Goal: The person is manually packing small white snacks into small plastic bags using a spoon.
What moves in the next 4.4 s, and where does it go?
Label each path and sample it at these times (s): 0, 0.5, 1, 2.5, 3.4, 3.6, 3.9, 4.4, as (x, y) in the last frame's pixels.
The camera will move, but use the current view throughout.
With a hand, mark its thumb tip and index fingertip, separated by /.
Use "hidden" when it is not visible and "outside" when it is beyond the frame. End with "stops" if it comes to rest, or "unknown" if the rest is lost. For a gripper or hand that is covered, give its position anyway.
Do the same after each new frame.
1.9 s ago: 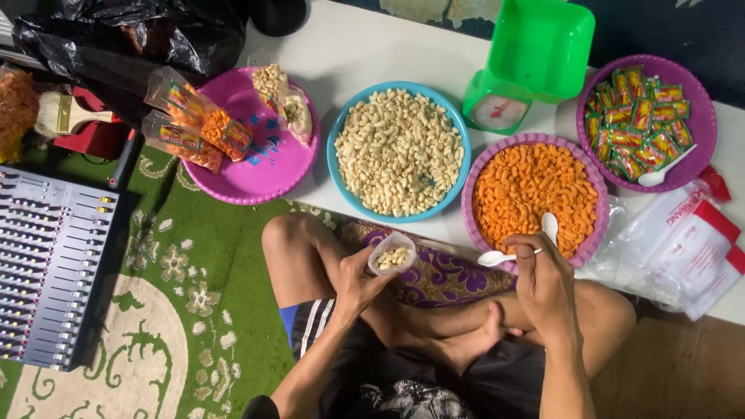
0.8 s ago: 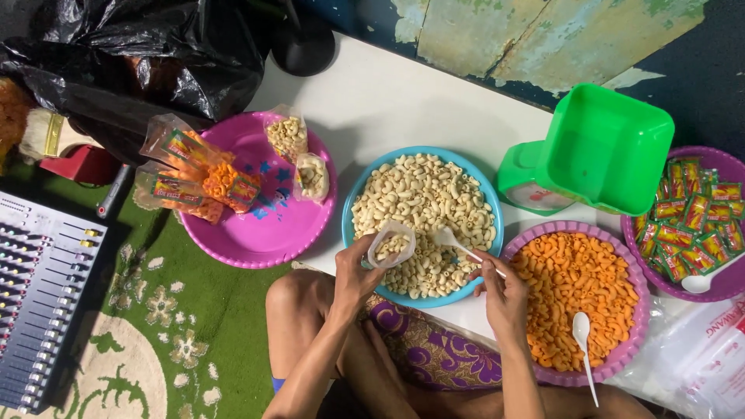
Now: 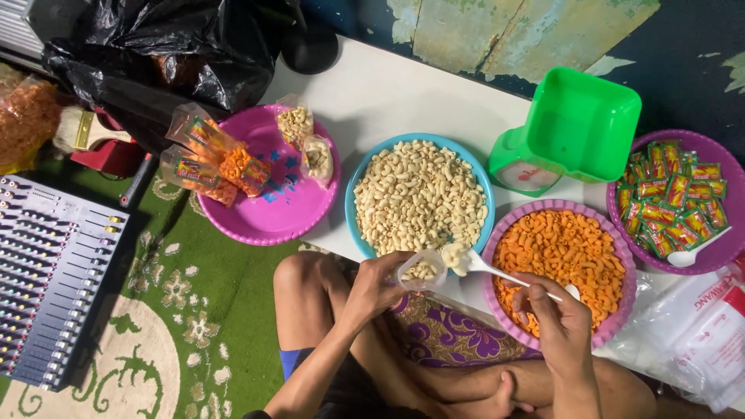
white plastic spoon: (498, 274) (467, 346) (475, 408) (489, 278) (463, 238) (467, 240) (476, 249) (489, 324)
small clear plastic bag of white snacks: (420, 271) (434, 328) (447, 377) (390, 310) (385, 269) (390, 267) (395, 271) (425, 313)
left hand: (426, 286)/(419, 257) (446, 354)/(449, 307) (458, 399)/(459, 359) (408, 327)/(396, 299) (396, 280)/(388, 262) (399, 279)/(390, 258) (403, 284)/(393, 262) (426, 327)/(418, 300)
right hand: (530, 292)/(515, 279) (504, 382)/(479, 354) outside (513, 294)/(502, 286) (485, 250)/(473, 242) (491, 256)/(479, 246) (499, 264)/(489, 253) (523, 343)/(507, 329)

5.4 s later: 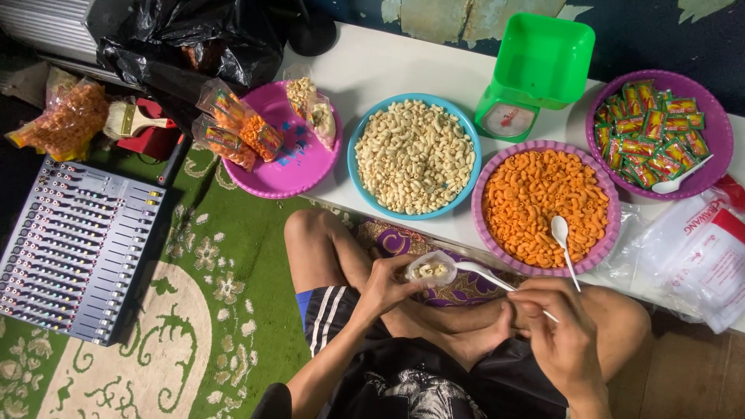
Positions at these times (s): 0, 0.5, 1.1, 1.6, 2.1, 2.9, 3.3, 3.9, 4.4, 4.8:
white plastic spoon: (497, 282) (514, 294) hidden hidden hidden (467, 278) (492, 283) (469, 193) (456, 175) (451, 179)
small clear plastic bag of white snacks: (431, 270) (429, 276) (434, 280) (438, 278) (436, 284) (441, 288) (427, 276) (393, 231) (388, 210) (390, 211)
left hand: (431, 281)/(429, 259) (429, 289)/(436, 257) (442, 311)/(435, 282) (435, 295)/(437, 265) (424, 290)/(433, 264) (436, 299)/(440, 271) (428, 292)/(425, 267) (402, 243)/(392, 223) (391, 219)/(385, 202) (394, 222)/(386, 207)
right hand: (524, 305)/(517, 294) (526, 280)/(508, 284) (454, 290)/(444, 292) (447, 305)/(442, 295) (469, 309)/(464, 285) (445, 276)/(449, 272) (498, 254)/(483, 257) (492, 201)/(484, 197) (480, 180)/(467, 180) (471, 181)/(463, 181)

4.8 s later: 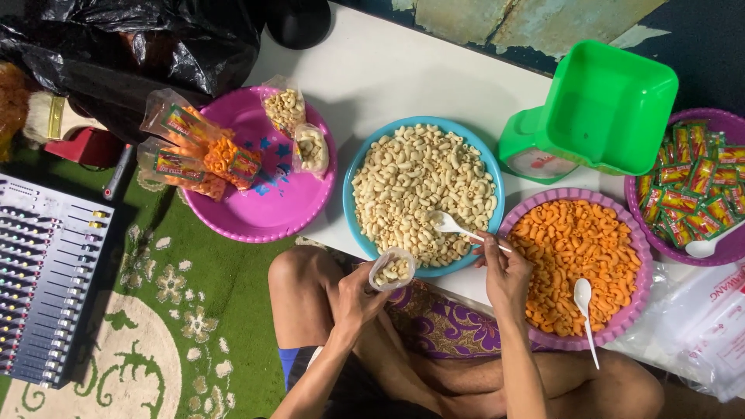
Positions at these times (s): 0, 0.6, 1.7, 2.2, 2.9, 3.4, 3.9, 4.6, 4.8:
white plastic spoon: (467, 233) (489, 261) outside outside (514, 271) (483, 231) (484, 236) (483, 356) (473, 413)
small clear plastic bag of white snacks: (392, 270) (402, 283) (459, 386) (447, 390) (398, 311) (392, 273) (397, 273) (426, 340) (436, 370)
left hand: (396, 283)/(388, 265) (404, 301)/(394, 279) outside/(456, 373) outside/(457, 358) (403, 331)/(392, 298) (399, 287)/(388, 260) (405, 293)/(393, 258) (430, 369)/(425, 319) (439, 394)/(435, 346)
right hand: (491, 242)/(480, 236) (523, 276)/(512, 266) outside outside (545, 285)/(534, 280) (501, 240)/(494, 236) (505, 251)/(493, 246) (507, 378)/(504, 362) outside

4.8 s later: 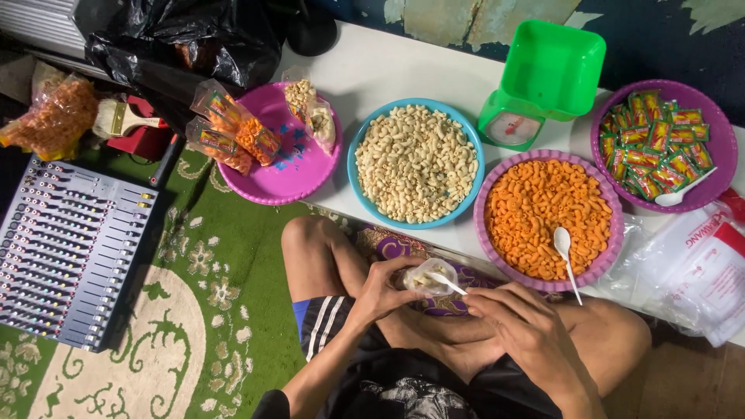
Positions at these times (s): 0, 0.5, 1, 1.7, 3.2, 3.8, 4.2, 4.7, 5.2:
white plastic spoon: (455, 287) (474, 313) (494, 309) (477, 233) (451, 196) (477, 237) (459, 293) (482, 308) (550, 337)
small clear plastic bag of white snacks: (428, 278) (438, 301) (433, 293) (389, 248) (380, 218) (409, 243) (437, 285) (441, 296) (441, 299)
left hand: (431, 294)/(428, 261) (439, 318)/(434, 280) (438, 310)/(433, 275) (394, 262)/(386, 239) (387, 231)/(377, 207) (413, 259)/(402, 228) (431, 298)/(430, 265) (434, 310)/(434, 277) (436, 315)/(437, 282)
right hand: (483, 311)/(466, 297) (503, 340)/(490, 326) (517, 330)/(508, 316) (502, 236)/(495, 233) (474, 197)/(466, 198) (513, 239)/(503, 235) (492, 320)/(479, 302) (514, 340)/(503, 323) (604, 378)/(570, 350)

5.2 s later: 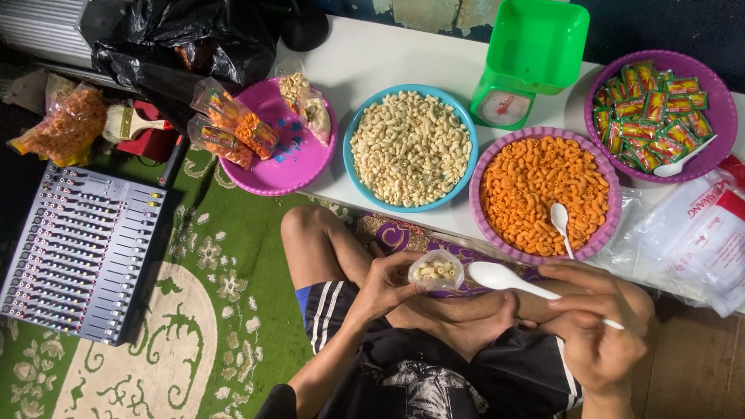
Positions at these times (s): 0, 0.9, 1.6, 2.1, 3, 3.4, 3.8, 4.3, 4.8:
white plastic spoon: (533, 290) (469, 262) (467, 272) (516, 301) (511, 306) (512, 301) (525, 292) (516, 282) (473, 252)
small clear plastic bag of white snacks: (435, 271) (440, 266) (444, 279) (445, 283) (443, 288) (440, 286) (435, 287) (425, 286) (400, 254)
left hand: (430, 286)/(431, 255) (430, 282)/(432, 248) (434, 284)/(429, 283) (431, 281)/(435, 283) (428, 287)/(435, 287) (432, 314)/(430, 256) (442, 304)/(444, 254) (428, 295)/(429, 280) (405, 264)/(401, 251)
right hand: (582, 321)/(555, 302) (455, 268)/(459, 268) (462, 279)/(467, 279) (464, 287)/(458, 280) (456, 299)/(455, 291) (456, 296)/(452, 286) (443, 303)/(444, 285) (450, 306)/(439, 289) (470, 237)/(459, 238)

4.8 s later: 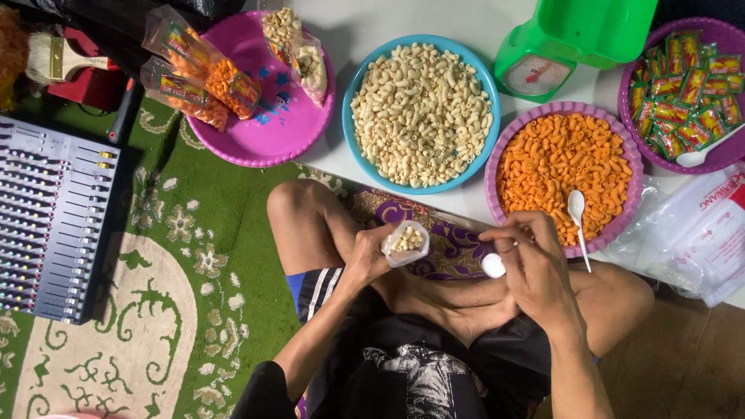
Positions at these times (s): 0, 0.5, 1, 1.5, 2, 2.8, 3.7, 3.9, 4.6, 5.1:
white plastic spoon: (501, 258) (478, 146) (460, 135) (464, 145) (489, 194) (464, 294) (523, 238) (510, 220) (468, 128) (466, 127)
small clear plastic bag of white snacks: (406, 243) (373, 188) (381, 178) (385, 187) (408, 207) (430, 269) (405, 246) (387, 228) (364, 175) (373, 172)
left hand: (412, 255)/(407, 240) (387, 193)/(372, 170) (394, 185)/(381, 161) (397, 194)/(384, 167) (420, 213)/(414, 187) (449, 293)/(446, 253) (425, 264)/(416, 227) (405, 241)/(392, 209) (382, 184)/(365, 156) (386, 178)/(371, 147)
right hand: (501, 242)/(483, 238) (496, 156)/(490, 150) (476, 146)/(466, 143) (487, 155)/(476, 149) (521, 210)/(507, 200) (505, 327)/(482, 309) (556, 260)/(539, 249) (534, 242)/(528, 226) (482, 138)/(475, 133) (481, 136)/(473, 135)

